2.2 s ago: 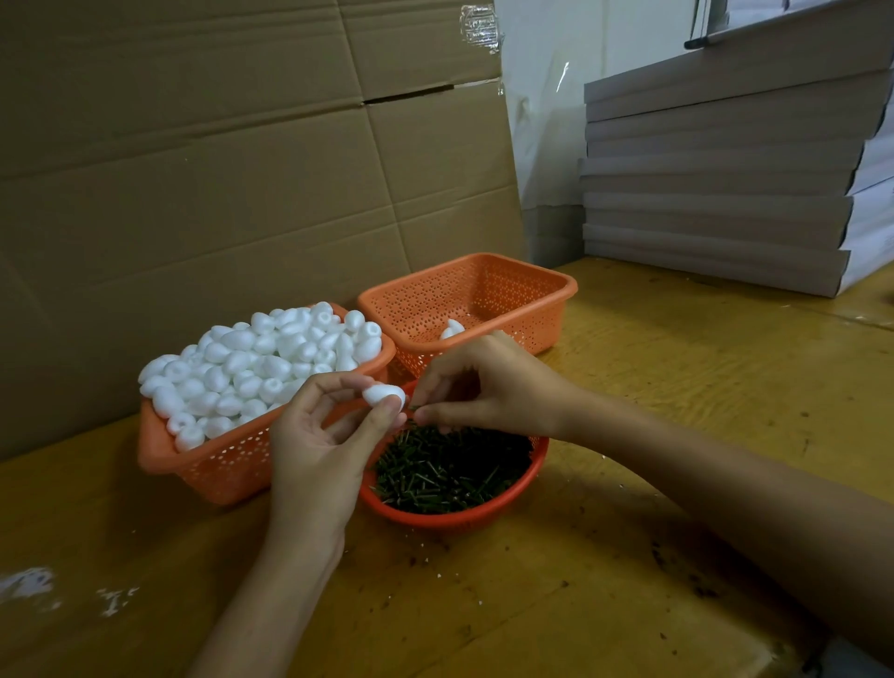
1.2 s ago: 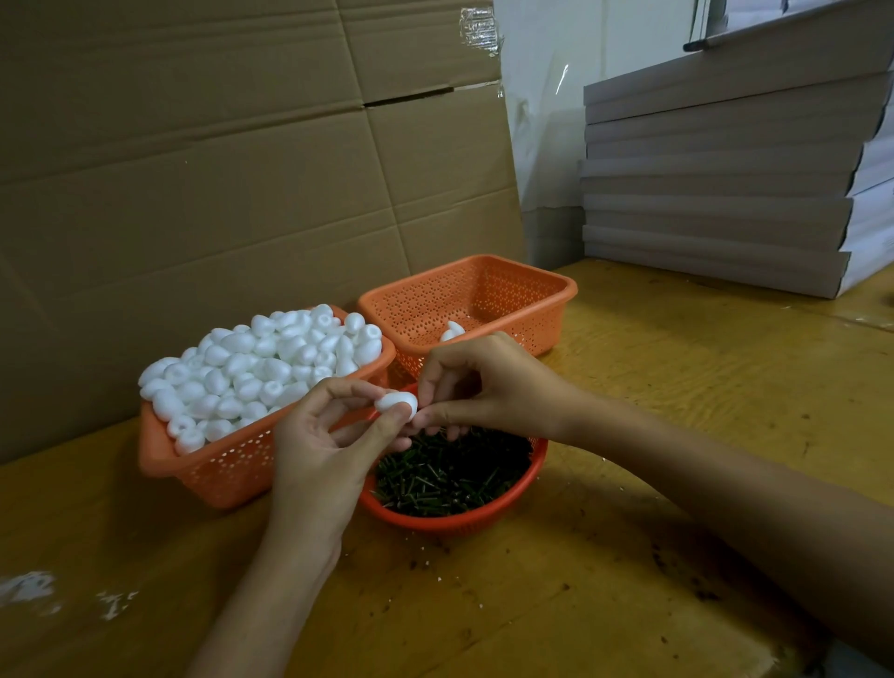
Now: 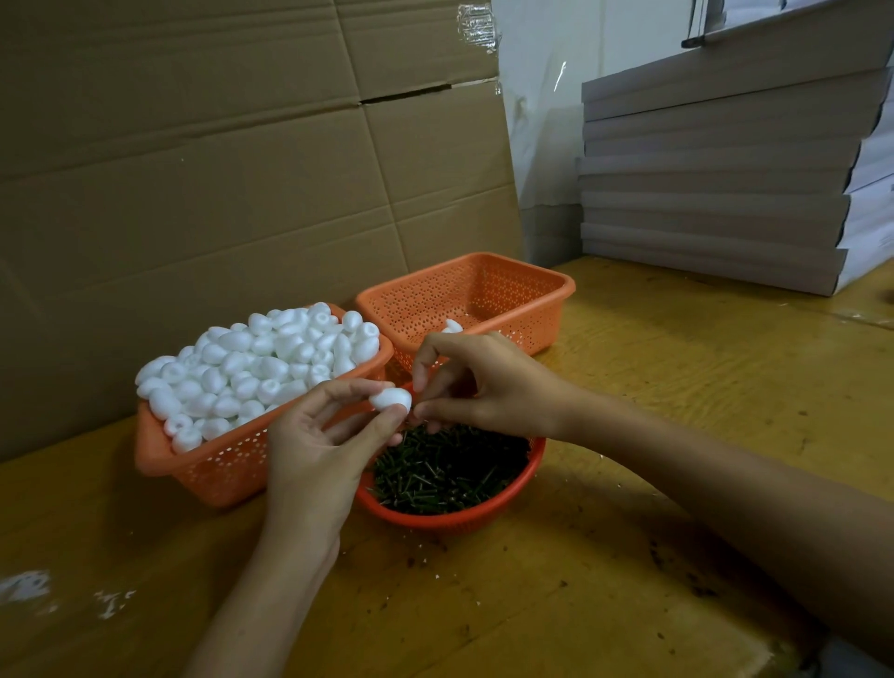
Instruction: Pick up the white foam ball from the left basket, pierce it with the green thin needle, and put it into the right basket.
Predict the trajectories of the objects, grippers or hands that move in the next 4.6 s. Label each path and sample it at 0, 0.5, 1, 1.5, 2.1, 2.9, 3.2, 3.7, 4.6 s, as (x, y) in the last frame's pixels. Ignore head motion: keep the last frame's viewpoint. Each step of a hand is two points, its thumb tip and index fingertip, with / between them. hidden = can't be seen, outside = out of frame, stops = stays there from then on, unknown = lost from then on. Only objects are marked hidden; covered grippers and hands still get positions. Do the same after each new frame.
white foam ball: (393, 400) (392, 403) (394, 406) (395, 405) (398, 392) (406, 399) (407, 401) (406, 397) (412, 402)
left hand: (403, 410)/(387, 389) (405, 410)/(391, 393) (407, 413)/(391, 397) (407, 417)/(393, 392) (400, 404)/(379, 385) (392, 406)/(384, 375) (404, 405)/(395, 374) (392, 397)/(392, 377) (395, 390)/(397, 365)
right hand: (424, 406)/(427, 381) (421, 409)/(429, 378) (422, 409)/(427, 379) (419, 411)/(429, 379) (418, 405)/(424, 386) (410, 419)/(402, 370) (411, 418)/(404, 375) (411, 409)/(398, 374) (413, 418)/(410, 387)

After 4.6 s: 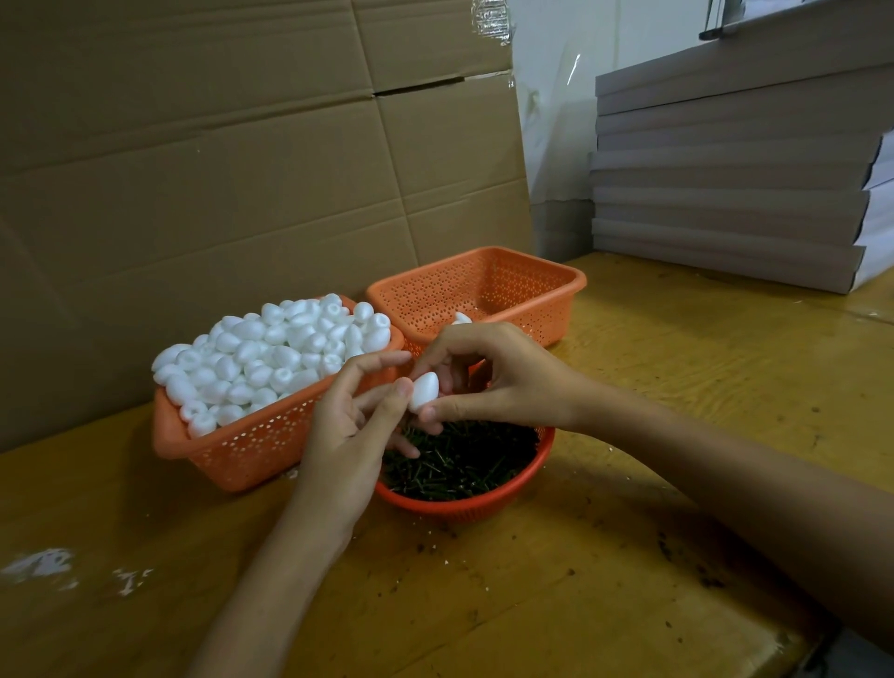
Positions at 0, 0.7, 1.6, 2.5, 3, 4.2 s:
white foam ball: (423, 391) (417, 384) (435, 371) (414, 379) (400, 376) (475, 310)
thin green needle: hidden (413, 420) hidden hidden (422, 372) (493, 306)
left hand: (407, 379)/(409, 355) (410, 389)/(397, 368) (430, 407)/(413, 347) (409, 385)/(393, 360) (389, 377)/(396, 366) (317, 401)/(279, 441)
right hand: (424, 407)/(422, 376) (425, 394)/(424, 358) (437, 390)/(427, 351) (423, 391)/(411, 364) (428, 375)/(426, 358) (502, 308)/(495, 300)

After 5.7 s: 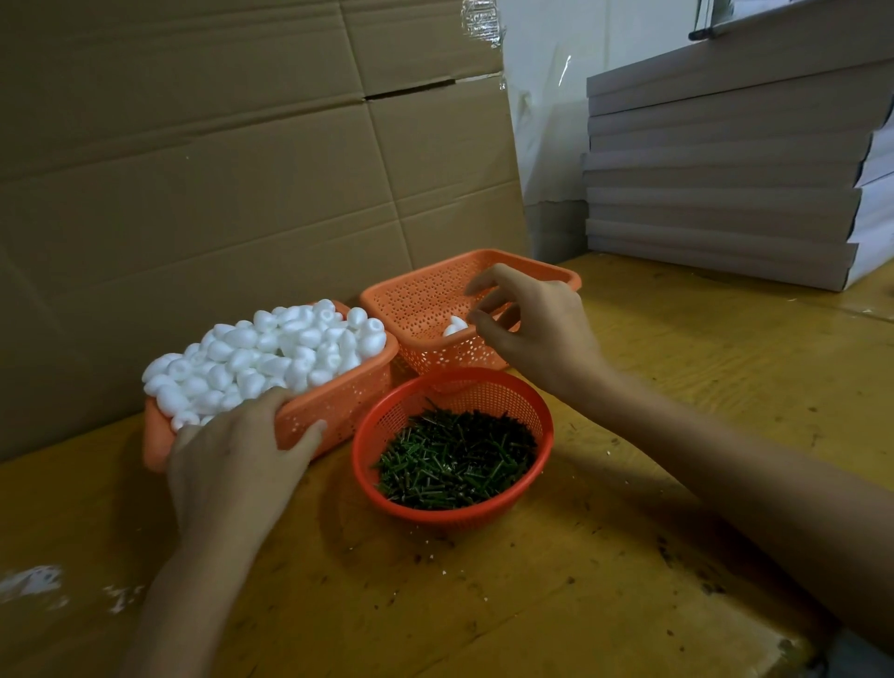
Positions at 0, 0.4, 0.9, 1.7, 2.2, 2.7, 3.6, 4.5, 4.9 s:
white foam ball: hidden hidden (241, 416) (379, 398) (371, 384) (382, 389) stops
left hand: (324, 409)/(300, 404) (297, 420)/(283, 407) (295, 394)/(279, 396) (403, 412)/(384, 382) (373, 379)/(363, 345) (382, 391)/(378, 351) (394, 394)/(390, 369) (395, 397)/(393, 367) (400, 400)/(394, 375)
right hand: (472, 312)/(470, 290) (458, 332)/(453, 311) (448, 446)/(438, 436) (451, 402)/(429, 405) (443, 405)/(426, 418) (455, 441)/(436, 440) stops

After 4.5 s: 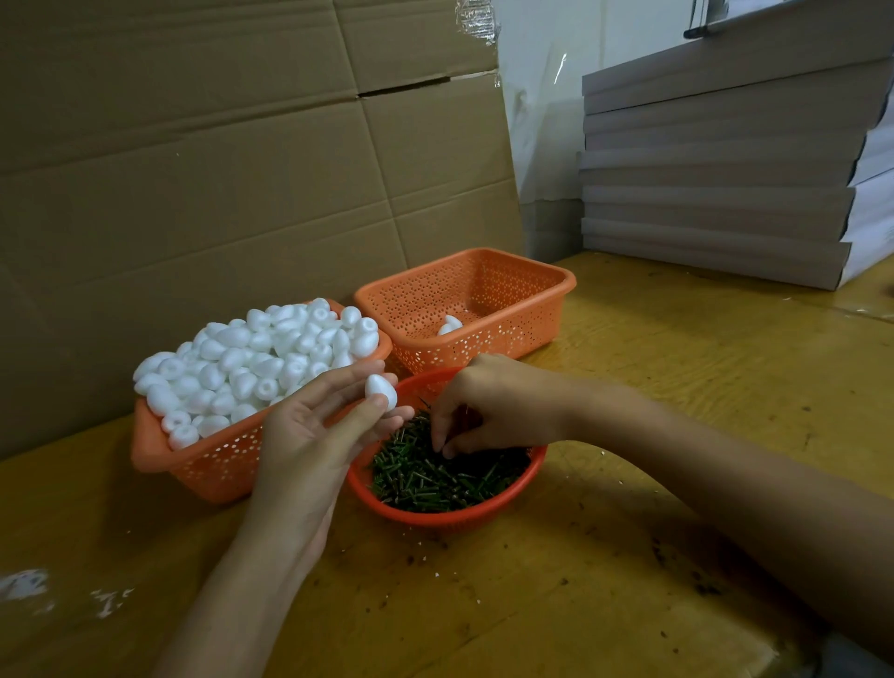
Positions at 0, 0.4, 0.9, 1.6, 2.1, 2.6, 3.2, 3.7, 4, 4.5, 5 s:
left hand: (388, 397)/(386, 367) (393, 400)/(386, 375) (395, 399)/(393, 377) (405, 410)/(394, 382) (393, 404)/(392, 369) (398, 406)/(397, 371) (402, 405)/(400, 377) (389, 399)/(393, 372) (398, 401)/(394, 376) (391, 399)/(386, 378) (385, 406)/(392, 376)

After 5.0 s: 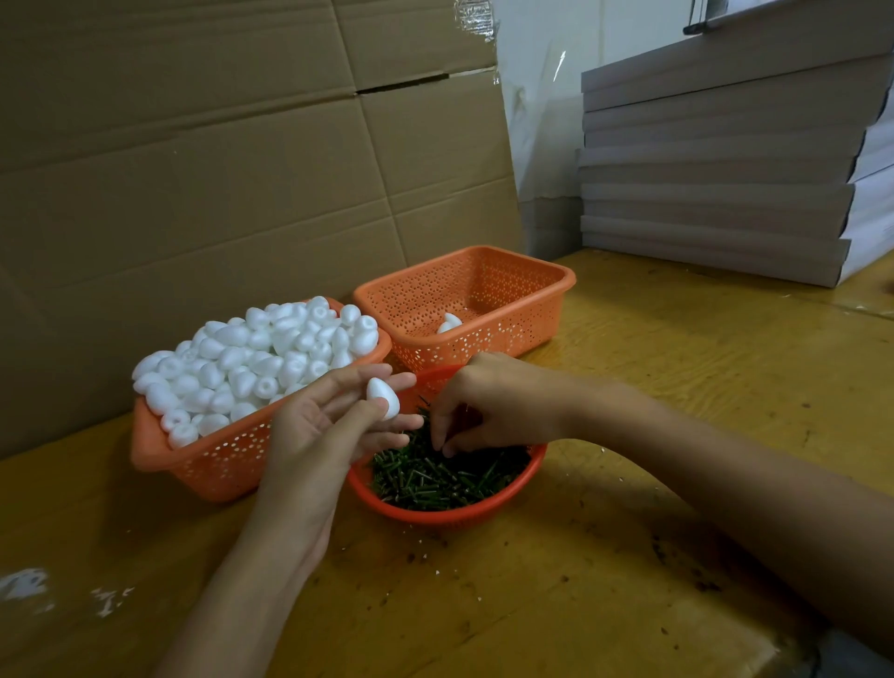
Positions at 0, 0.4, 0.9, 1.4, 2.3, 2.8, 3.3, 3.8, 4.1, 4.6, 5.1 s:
white foam ball: (383, 397) (385, 394) (387, 396) (383, 396) (385, 393) (382, 391) (383, 392) (381, 393) (382, 392) (374, 389) (368, 380)
left hand: (385, 404)/(392, 374) (400, 404)/(395, 378) (391, 401)/(395, 378) (395, 406)/(396, 379) (396, 401)/(396, 363) (396, 403)/(393, 365) (396, 403)/(389, 372) (390, 397)/(387, 375) (380, 401)/(385, 369) (379, 393)/(377, 357) (369, 381)/(359, 357)
right hand: (449, 444)/(430, 442) (450, 444)/(431, 442) (450, 445)/(431, 442) (449, 445)/(430, 443) (449, 446)/(432, 444) (448, 446)/(431, 444) (449, 445)/(431, 444) (447, 445)/(430, 443) (449, 444)/(431, 443) (445, 428)/(431, 420) (434, 373)/(436, 370)

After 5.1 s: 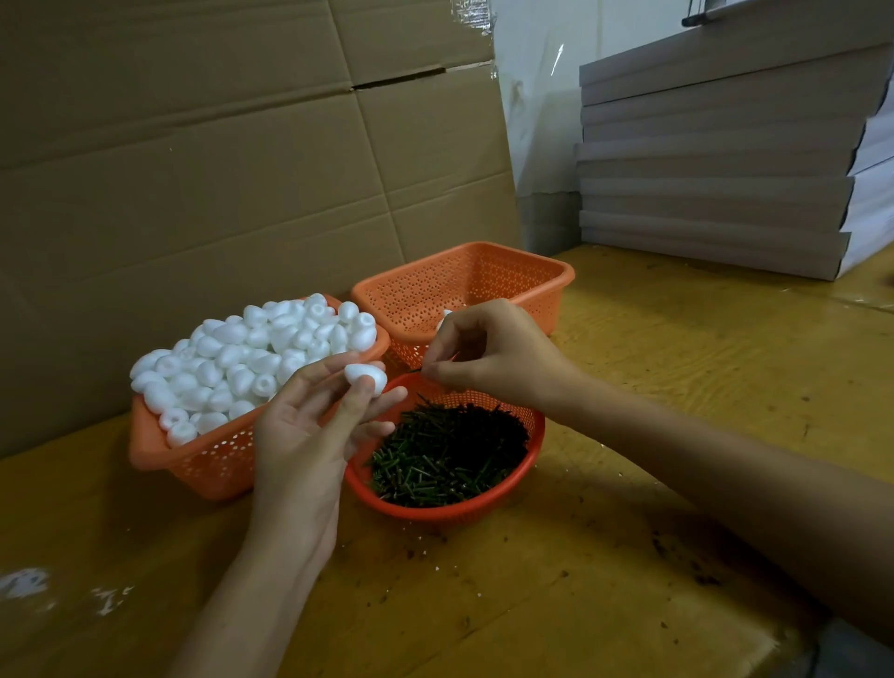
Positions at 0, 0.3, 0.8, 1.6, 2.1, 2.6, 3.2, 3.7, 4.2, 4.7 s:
white foam ball: (366, 377) (366, 378) (368, 379) (385, 386) (392, 391) (404, 390) (398, 387) (400, 385) (402, 384) (402, 366)
thin green needle: (415, 370) (405, 370) (402, 376) (409, 386) (403, 418) (404, 419) (403, 414) hidden hidden hidden
left hand: (367, 378)/(357, 354) (365, 379)/(347, 361) (363, 379)/(348, 361) (390, 391)/(375, 372) (396, 390)/(384, 374) (398, 391)/(388, 370) (400, 394)/(387, 365) (406, 397)/(392, 362) (407, 395)/(391, 357) (405, 395)/(380, 351)
right hand: (433, 369)/(435, 367) (429, 376)/(433, 368) (422, 379)/(427, 370) (419, 391)/(424, 371) (416, 418)/(432, 379) (417, 424)/(436, 378) (416, 417)/(433, 374) (414, 416)/(431, 374) (414, 416)/(431, 372) (413, 396)/(431, 360)

